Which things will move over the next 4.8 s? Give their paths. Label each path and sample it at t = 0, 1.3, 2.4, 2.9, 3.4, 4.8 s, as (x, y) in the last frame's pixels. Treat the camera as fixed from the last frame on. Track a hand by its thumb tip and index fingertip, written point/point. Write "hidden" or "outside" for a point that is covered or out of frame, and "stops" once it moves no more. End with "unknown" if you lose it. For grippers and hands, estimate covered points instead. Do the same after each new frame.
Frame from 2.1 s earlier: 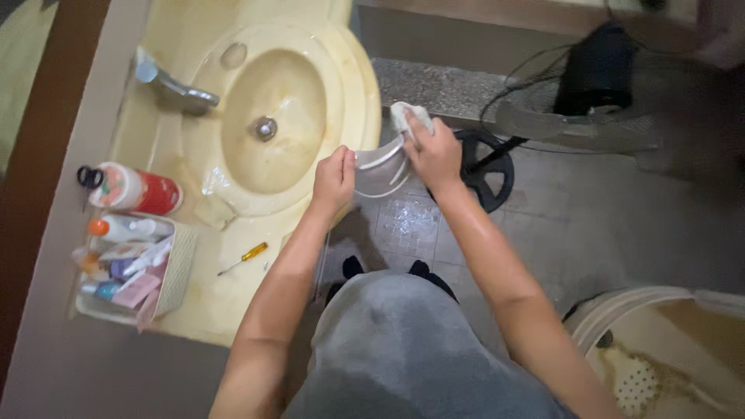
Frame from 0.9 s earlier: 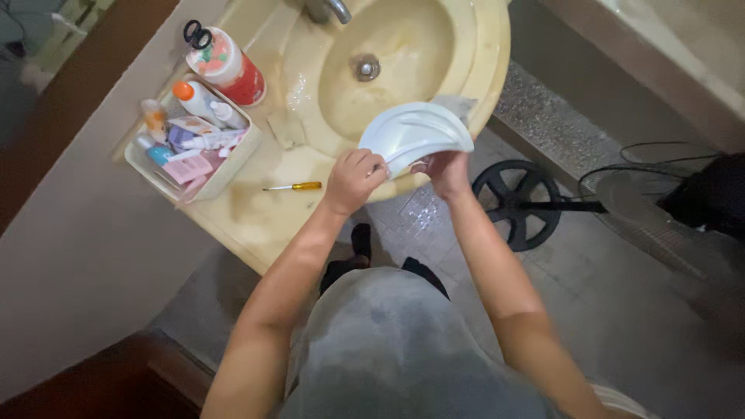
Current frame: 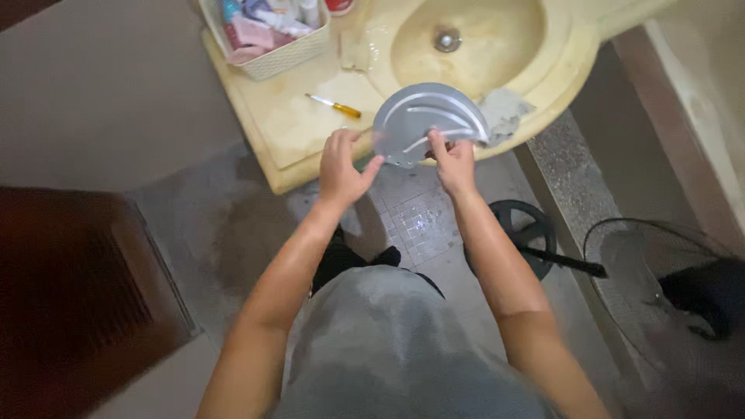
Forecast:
curved silver fan blade: (426, 120) (328, 85) (442, 131) (580, 284) (640, 359) outside
yellow-handled screwdriver: (335, 106) (358, 125) (448, 220) (536, 378) outside outside
small metal screw: hidden (347, 136) (424, 203) (522, 325) (578, 374) (690, 346)
left hand: (381, 157)/(359, 135) (307, 119)/(308, 118) (411, 171)/(416, 172) (517, 302)/(518, 303) (574, 368)/(572, 370) (685, 342)/(685, 340)
right hand: (431, 134)/(426, 135) (361, 134)/(360, 126) (426, 206)/(430, 207) (519, 335)/(525, 337) (577, 385)/(585, 389) (690, 418)/(719, 411)

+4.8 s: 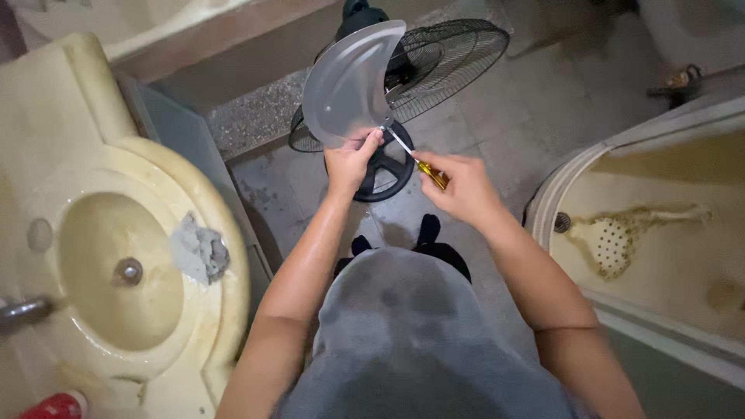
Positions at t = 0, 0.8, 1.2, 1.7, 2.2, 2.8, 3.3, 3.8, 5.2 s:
curved silver fan blade: (347, 84) (368, 89) (420, 91) (421, 105) (426, 100) (422, 69) (402, 71) (403, 62) (397, 64)
yellow-handled screwdriver: (418, 161) (421, 148) (424, 149) (419, 143) (419, 134) (416, 128) (410, 123) stops
left hand: (377, 134)/(377, 132) (386, 129)/(387, 126) (395, 125)/(394, 117) (390, 122)/(389, 117) (387, 107)/(387, 107) (393, 97)/(387, 96) (389, 92)/(384, 91) (391, 91)/(385, 85) (384, 91)/(379, 81)
right hand: (422, 179)/(414, 154) (431, 160)/(417, 142) (426, 159)/(419, 144) (417, 152)/(414, 137) (418, 142)/(416, 127) (417, 137)/(413, 123) (412, 131)/(408, 117) (407, 129)/(413, 129) (411, 121)/(404, 132)

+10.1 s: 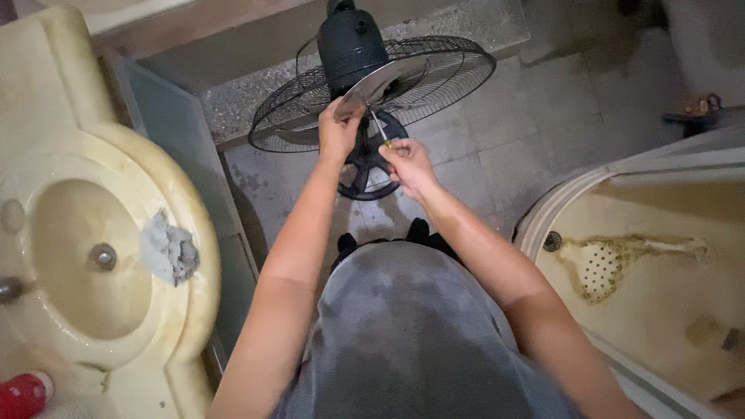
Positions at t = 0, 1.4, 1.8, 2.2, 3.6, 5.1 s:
curved silver fan blade: (380, 83) (383, 84) (379, 82) (378, 80) (377, 80) (386, 114)
yellow-handled screwdriver: (387, 141) (386, 142) (386, 140) (385, 137) (385, 134) (321, 184)
left hand: (362, 109)/(358, 103) (365, 109)/(361, 106) (363, 108)/(357, 98) (361, 106)/(354, 94) (361, 105)/(357, 102) (299, 212)/(291, 203)
right hand: (385, 145)/(389, 148) (389, 145)/(388, 152) (389, 145)/(390, 151) (387, 139)/(387, 151) (390, 132)/(386, 145) (327, 190)/(334, 193)

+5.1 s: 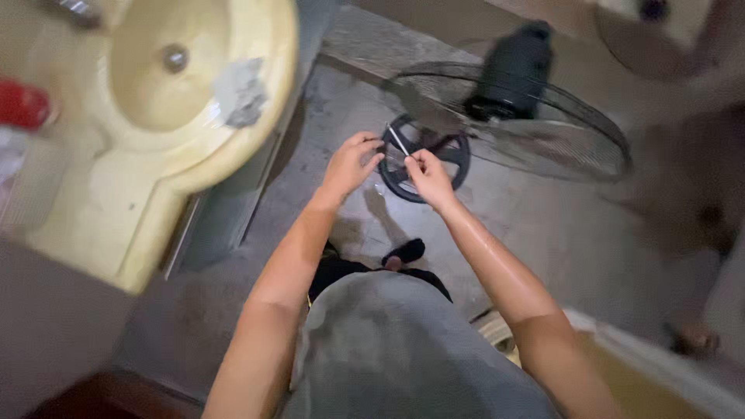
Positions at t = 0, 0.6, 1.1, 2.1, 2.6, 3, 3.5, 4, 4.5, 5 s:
yellow-handled screwdriver: (406, 151) (189, 179) (143, 184) (223, 147) (373, 177) (458, 188) (460, 200) (462, 192) (467, 183) (468, 173)
small metal screw: (101, 207) (101, 207) (101, 207) (246, 192) (330, 184) (430, 190) (455, 161) (464, 152) (474, 149) (482, 135)
left hand: (380, 157)/(380, 145) (160, 210)/(157, 207) (126, 219)/(127, 217) (192, 175)/(186, 169) (333, 189)/(330, 184) (425, 190)/(426, 184) (444, 157)/(451, 158) (457, 148)/(462, 153) (467, 144)/(470, 150) (473, 135)/(478, 139)
right hand: (407, 160)/(409, 167) (199, 191)/(202, 184) (147, 190)/(145, 185) (212, 164)/(217, 163) (353, 183)/(354, 183) (438, 191)/(437, 190) (453, 214)/(461, 192) (454, 199)/(463, 181) (460, 188)/(472, 172) (461, 178)/(474, 160)

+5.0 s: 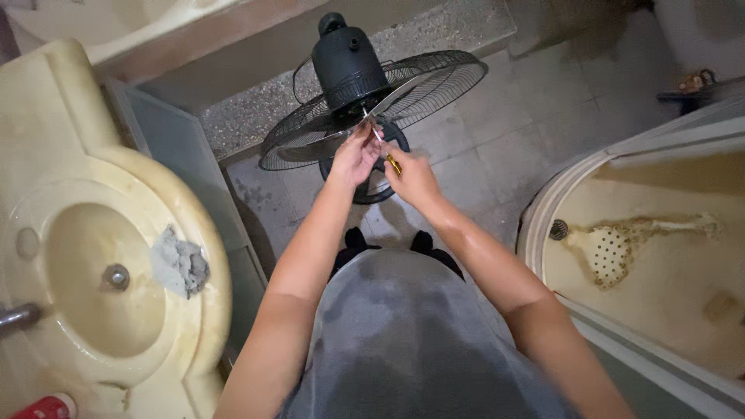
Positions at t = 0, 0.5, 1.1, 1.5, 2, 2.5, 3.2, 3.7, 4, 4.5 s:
curved silver fan blade: (404, 92) (404, 92) (393, 88) (392, 90) (382, 96) (379, 98) stops
left hand: (366, 122)/(374, 121) (363, 122)/(370, 122) (359, 120)/(359, 117) stops
right hand: (386, 164)/(382, 143) (384, 163)/(379, 141) (382, 155)/(387, 156) (389, 153)/(383, 162) (387, 157)/(392, 160) (391, 149)/(383, 164) (395, 153)/(388, 163) (389, 158)/(393, 158) (399, 146)/(392, 158) (386, 157)/(391, 160)

